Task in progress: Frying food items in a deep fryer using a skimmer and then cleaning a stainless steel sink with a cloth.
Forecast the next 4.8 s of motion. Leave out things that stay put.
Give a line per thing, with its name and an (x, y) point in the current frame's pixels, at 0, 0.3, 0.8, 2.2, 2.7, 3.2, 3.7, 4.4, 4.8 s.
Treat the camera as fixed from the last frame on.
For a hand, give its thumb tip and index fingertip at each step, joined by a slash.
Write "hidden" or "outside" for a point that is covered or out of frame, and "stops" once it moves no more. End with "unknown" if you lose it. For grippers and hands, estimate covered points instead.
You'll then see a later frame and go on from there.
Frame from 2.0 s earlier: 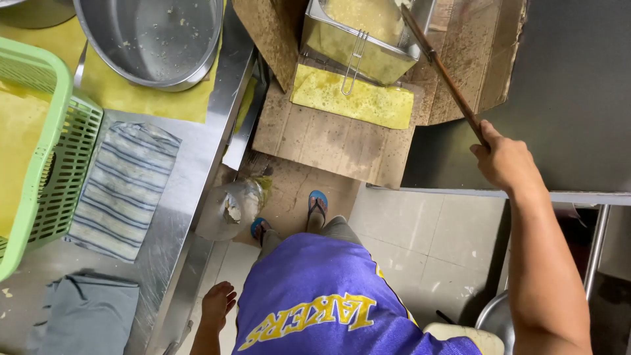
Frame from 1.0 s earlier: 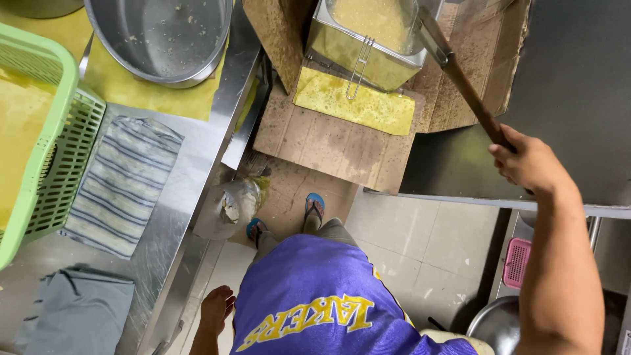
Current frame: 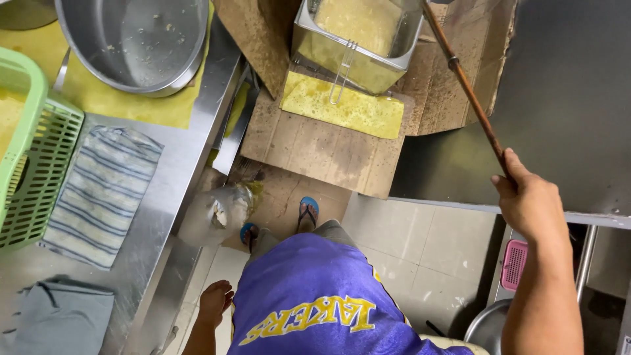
mesh skimmer with long wooden handle: (458, 73) (458, 94) (429, 92) (438, 70) (439, 64) (405, 53) (441, 56) (414, 59) (462, 77)
left hand: (226, 285)/(228, 281) (239, 273)/(241, 265) (241, 241)/(243, 238) (242, 206)/(242, 206) (242, 212)/(243, 211) stops
right hand: (498, 178)/(508, 151) (510, 206)/(517, 175) (493, 184)/(493, 154) (472, 184)/(482, 156) (500, 171)/(502, 138) (472, 147)/(454, 117) (501, 168)/(503, 138) (501, 148)/(482, 123) (551, 189)/(554, 156)

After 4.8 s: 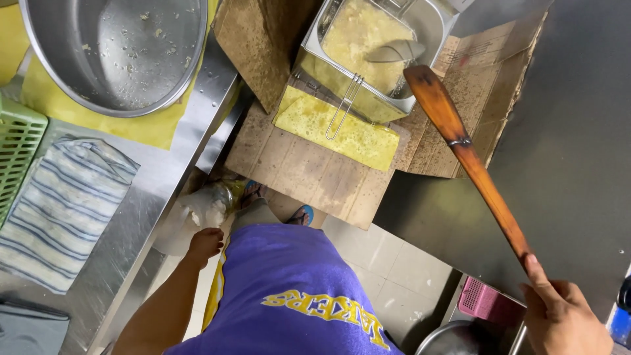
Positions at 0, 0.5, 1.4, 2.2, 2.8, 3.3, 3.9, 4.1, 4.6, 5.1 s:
mesh skimmer with long wooden handle: (463, 150) (440, 136) (474, 165) (480, 132) (435, 143) (449, 114) (460, 127) (463, 118) (419, 127) (410, 124)
left hand: (223, 234)/(223, 231) (224, 229)/(225, 226) (224, 232)/(224, 229) (225, 234)/(227, 231) (227, 228)/(228, 224) (224, 226)/(225, 223) (221, 234)/(225, 229) (223, 232)/(225, 229) (222, 217)/(220, 214) (216, 217)/(215, 216)
right hand: (525, 285)/(535, 256) (469, 253)/(483, 226) (543, 320)/(560, 285) (523, 274)/(539, 244) (468, 267)/(477, 238) (476, 223)/(483, 197) (507, 254)/(518, 226) (484, 243)/(497, 214) (422, 245)/(444, 210) (410, 167)/(410, 163)

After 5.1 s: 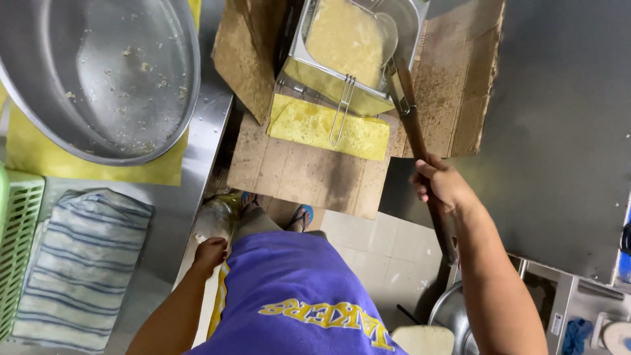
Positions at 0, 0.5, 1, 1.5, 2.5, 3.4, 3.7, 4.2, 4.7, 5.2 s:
mesh skimmer with long wooden handle: (411, 122) (432, 134) (425, 139) (441, 132) (421, 133) (420, 135) (445, 131) (457, 138) (444, 129) (467, 152)
left hand: (228, 241)/(227, 239) (228, 242)/(226, 239) (229, 240)/(227, 238) (230, 246)/(229, 243) (237, 258)/(234, 256) (247, 259)/(243, 256) (244, 253)/(244, 249) (243, 259)/(244, 254) (243, 256)/(244, 250) (241, 259)/(241, 256)
right hand: (420, 164)/(416, 158) (447, 195)/(443, 182) (438, 196)/(434, 182) (441, 198)/(447, 180) (440, 197)/(435, 171) (455, 194)/(442, 171) (473, 194)/(470, 167) (493, 199)/(491, 170) (484, 178)/(476, 154) (518, 211)/(510, 185)

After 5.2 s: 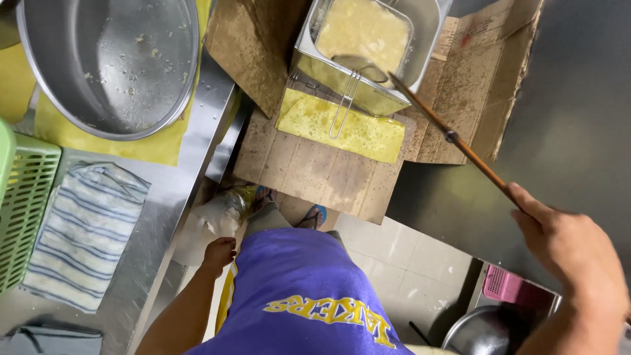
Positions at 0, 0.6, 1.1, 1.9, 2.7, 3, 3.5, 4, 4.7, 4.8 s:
mesh skimmer with long wooden handle: (457, 143) (468, 154) (430, 163) (403, 160) (129, 62) (127, 75) stops
left hand: (235, 242)/(237, 240) (234, 244)/(236, 241) (236, 234)/(234, 230) (228, 238)/(230, 236) (122, 208)/(114, 198) (98, 219)/(60, 214) (102, 226)/(63, 224) (227, 262)/(214, 238) (200, 346)/(200, 342) (201, 347)/(199, 341)
right hand: (517, 216)/(513, 186) (496, 231)/(501, 203) (429, 229)/(441, 210) (393, 230)/(399, 213) (196, 133)/(181, 107) (257, 141)/(257, 130) (339, 328)/(342, 322) (357, 348)/(352, 342) outside outside

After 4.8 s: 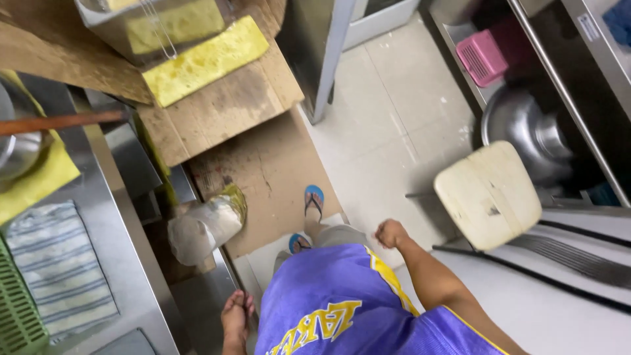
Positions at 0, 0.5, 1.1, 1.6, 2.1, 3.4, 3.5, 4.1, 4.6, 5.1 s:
blue cleaning cloth: (619, 28) (619, 28) (619, 28) (619, 28) (619, 28) outside outside outside outside outside
left hand: (242, 289)/(240, 288) (261, 335)/(265, 333) (293, 285)/(292, 282) (343, 254)/(344, 252) (361, 186)/(358, 188) outside outside outside outside outside
right hand: (372, 235)/(377, 240) (388, 265)/(389, 261) (427, 244)/(426, 256) (479, 231)/(482, 244) (468, 213)/(478, 210) outside outside outside outside outside

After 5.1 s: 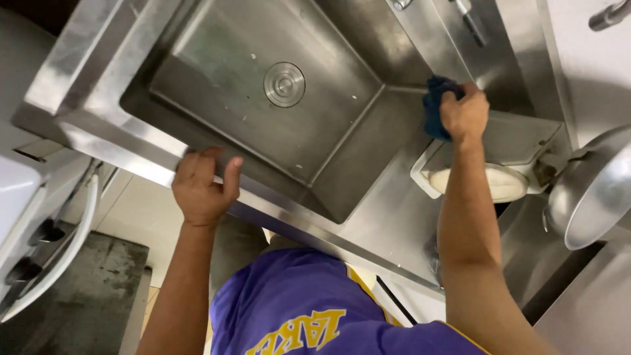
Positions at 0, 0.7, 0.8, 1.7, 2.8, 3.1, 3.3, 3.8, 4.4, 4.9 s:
blue cleaning cloth: (441, 106) (388, 139) (392, 121) (391, 97) (308, 28) (225, 125) (244, 58) (280, 143) (293, 151) (292, 165)
left hand: (240, 162)/(220, 159) (236, 154)/(221, 154) (236, 153)/(221, 154) (232, 149)/(222, 156) (233, 147)/(227, 153) (227, 146)/(221, 153) (227, 144)/(222, 151) (231, 149)/(225, 153) (232, 151)/(226, 156) (238, 154)/(231, 156)
right hand: (448, 94)/(453, 89) (395, 121)/(400, 116) (396, 109)/(406, 97) (393, 79)/(400, 78) (301, 13)/outside (231, 135)/(210, 127) (248, 63)/(241, 40) (291, 142)/(272, 136) (298, 173)/(283, 167) (306, 171)/(290, 163)

